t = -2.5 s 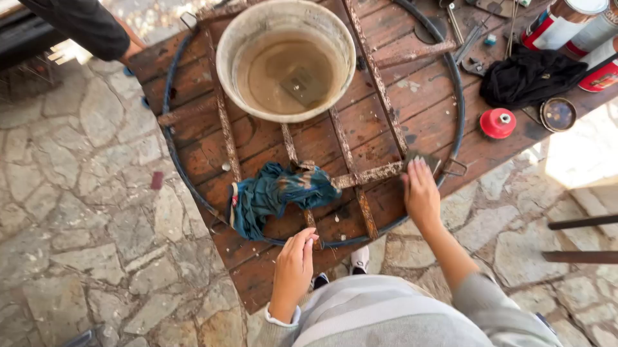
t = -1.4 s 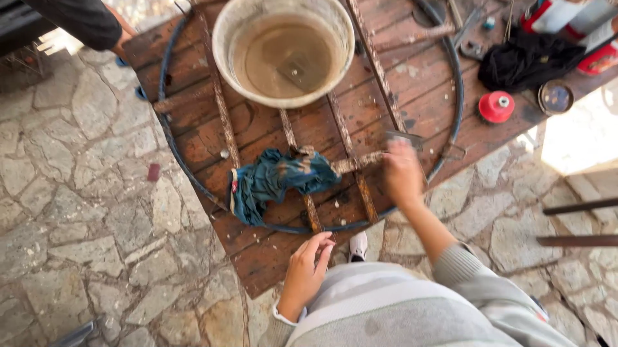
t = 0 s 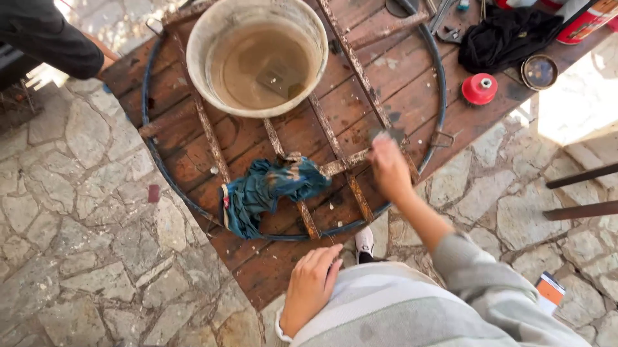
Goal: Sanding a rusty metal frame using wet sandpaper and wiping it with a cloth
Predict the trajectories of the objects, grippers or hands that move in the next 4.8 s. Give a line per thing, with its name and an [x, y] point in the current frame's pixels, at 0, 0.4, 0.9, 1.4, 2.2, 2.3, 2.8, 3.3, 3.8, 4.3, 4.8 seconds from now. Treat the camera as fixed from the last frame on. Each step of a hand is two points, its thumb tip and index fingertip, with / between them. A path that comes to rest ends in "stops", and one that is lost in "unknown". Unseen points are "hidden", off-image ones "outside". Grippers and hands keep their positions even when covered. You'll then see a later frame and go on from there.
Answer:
dark sandpaper piece: [386, 140] [370, 150] [406, 142] [370, 153] [376, 150] [410, 143] [345, 160] [395, 148] [362, 153] [403, 146] [396, 137]
left hand: [340, 263]/[340, 247] [338, 259]/[338, 242] [342, 256]/[341, 242] [339, 260]/[339, 247] [326, 262]/[327, 246] [326, 262]/[327, 246] [332, 260]/[333, 244] [331, 257]/[332, 242] [338, 257]/[339, 242] [346, 256]/[346, 245] [356, 254]/[354, 241]
right hand: [373, 155]/[372, 141] [355, 171]/[357, 154] [392, 163]/[394, 146] [367, 172]/[357, 155] [375, 166]/[360, 161] [390, 155]/[396, 141] [345, 182]/[333, 171] [389, 167]/[377, 159] [365, 173]/[351, 167] [399, 170]/[384, 156] [381, 152]/[381, 151]

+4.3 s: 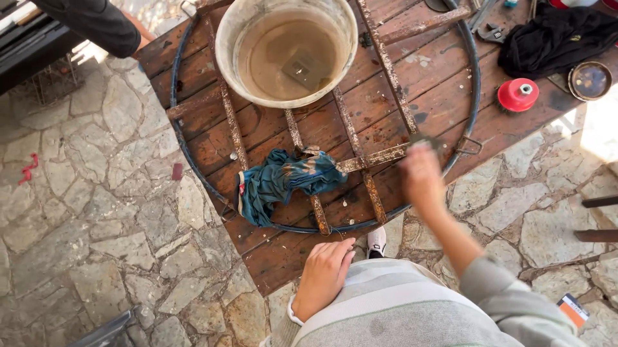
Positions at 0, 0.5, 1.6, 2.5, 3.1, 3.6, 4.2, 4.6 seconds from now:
dark sandpaper piece: [424, 147] [418, 137] [438, 142] [440, 132] [436, 129] [419, 146] [436, 145] [429, 142]
left hand: [352, 254]/[354, 242] [363, 253]/[363, 239] [385, 243]/[385, 226] [391, 240]/[388, 225] [398, 248]/[397, 232] [394, 246]/[393, 229] [369, 248]/[369, 235] [352, 250]/[353, 235]
right hand: [417, 172]/[403, 156] [400, 152]/[400, 150] [423, 161]/[425, 145] [426, 151]/[427, 135] [419, 146]/[422, 131] [409, 169]/[403, 166] [413, 165]/[408, 160] [406, 154]/[413, 142]

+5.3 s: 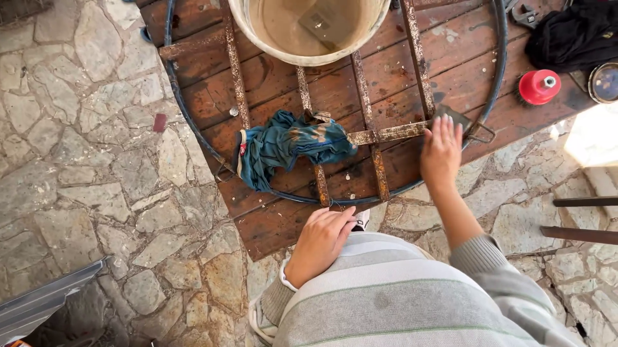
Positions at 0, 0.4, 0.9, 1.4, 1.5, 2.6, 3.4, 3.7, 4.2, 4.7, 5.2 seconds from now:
dark sandpaper piece: [451, 120] [419, 122] [406, 128] [390, 120] [331, 135] [324, 135] outside [326, 22] [393, 17] [317, 135] [318, 144]
stained teal cloth: [291, 146] [291, 146] [291, 146] [220, 152] [204, 160] [100, 191] [223, 219] [229, 219] [210, 206] [211, 142] [215, 143]
left hand: [353, 226]/[356, 210] [346, 224]/[347, 207] [344, 165]/[328, 126] [170, 162]/[164, 156] [159, 173]/[148, 167] [50, 218]/[36, 212] [219, 250]/[215, 238] [229, 252]/[222, 242] [189, 217]/[183, 208] [214, 141]/[213, 126] [222, 130]/[224, 123]
right hand: [425, 130]/[436, 117] [399, 135]/[398, 124] [392, 148]/[388, 140] [372, 140]/[372, 133] [329, 157]/[327, 151] [310, 159]/[312, 142] outside [316, 0]/outside outside/[417, 3] [300, 155]/[303, 139] [304, 164]/[304, 152]

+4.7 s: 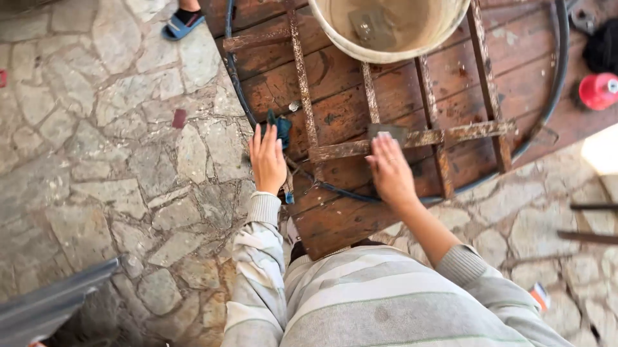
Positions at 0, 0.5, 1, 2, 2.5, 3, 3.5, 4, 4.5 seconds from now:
dark sandpaper piece: [388, 136] [383, 146] [396, 147] [372, 147] [441, 138] [365, 148] [352, 155] [332, 146] [356, 152]
stained teal cloth: [277, 140] [275, 141] [273, 132] [273, 130] [272, 128] stops
left hand: [278, 139]/[275, 124] [283, 128]/[281, 121] [279, 123]/[260, 107] stops
right hand: [368, 156]/[373, 140] [367, 166]/[367, 153] [384, 166]/[382, 158] [353, 166]/[357, 149] [421, 150]/[430, 137] [358, 165]/[359, 154] [339, 175]/[337, 163] [323, 164]/[320, 148] [340, 169]/[345, 151]

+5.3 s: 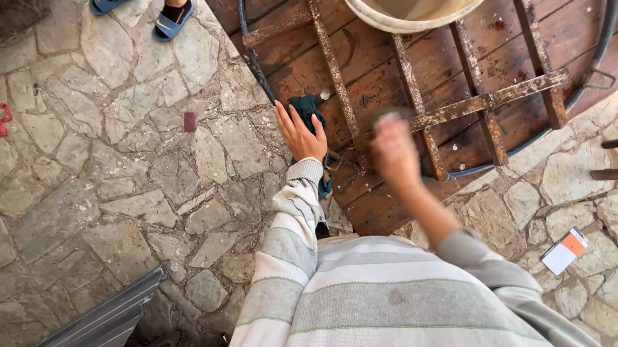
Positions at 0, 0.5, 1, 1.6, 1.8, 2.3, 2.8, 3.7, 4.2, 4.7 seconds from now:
dark sandpaper piece: [390, 120] [407, 128] [475, 103] [414, 126] [448, 101] [426, 121] [487, 102] [370, 140] [427, 121] [367, 141]
right hand: [383, 138]/[380, 124] [397, 152]/[396, 143] [452, 120]/[457, 106] [403, 148]/[402, 137] [438, 116]/[441, 102] [415, 142]/[414, 128] [461, 123]/[464, 108] [362, 164]/[357, 155] [405, 141]/[406, 129] [361, 163]/[353, 157]

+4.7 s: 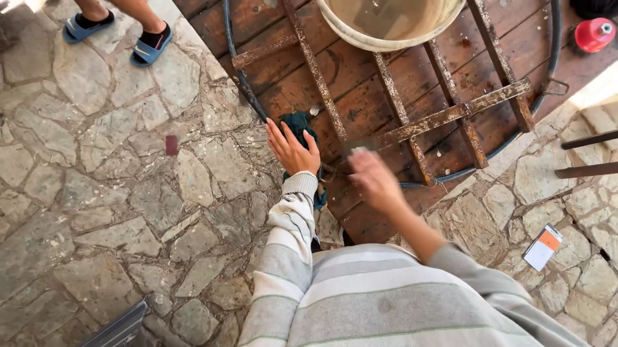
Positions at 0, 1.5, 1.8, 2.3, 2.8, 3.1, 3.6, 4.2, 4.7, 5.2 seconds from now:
dark sandpaper piece: [359, 151] [366, 136] [384, 128] [379, 147] [433, 115] [444, 121] [424, 115] [460, 105] [421, 124] [467, 104]
right hand: [356, 172]/[347, 168] [355, 157]/[353, 143] [369, 148]/[371, 133] [369, 171]/[365, 153] [416, 134]/[422, 116] [429, 146]/[426, 131] [410, 134]/[408, 120] [443, 128]/[439, 121] [410, 148]/[409, 131] [449, 127]/[453, 110]

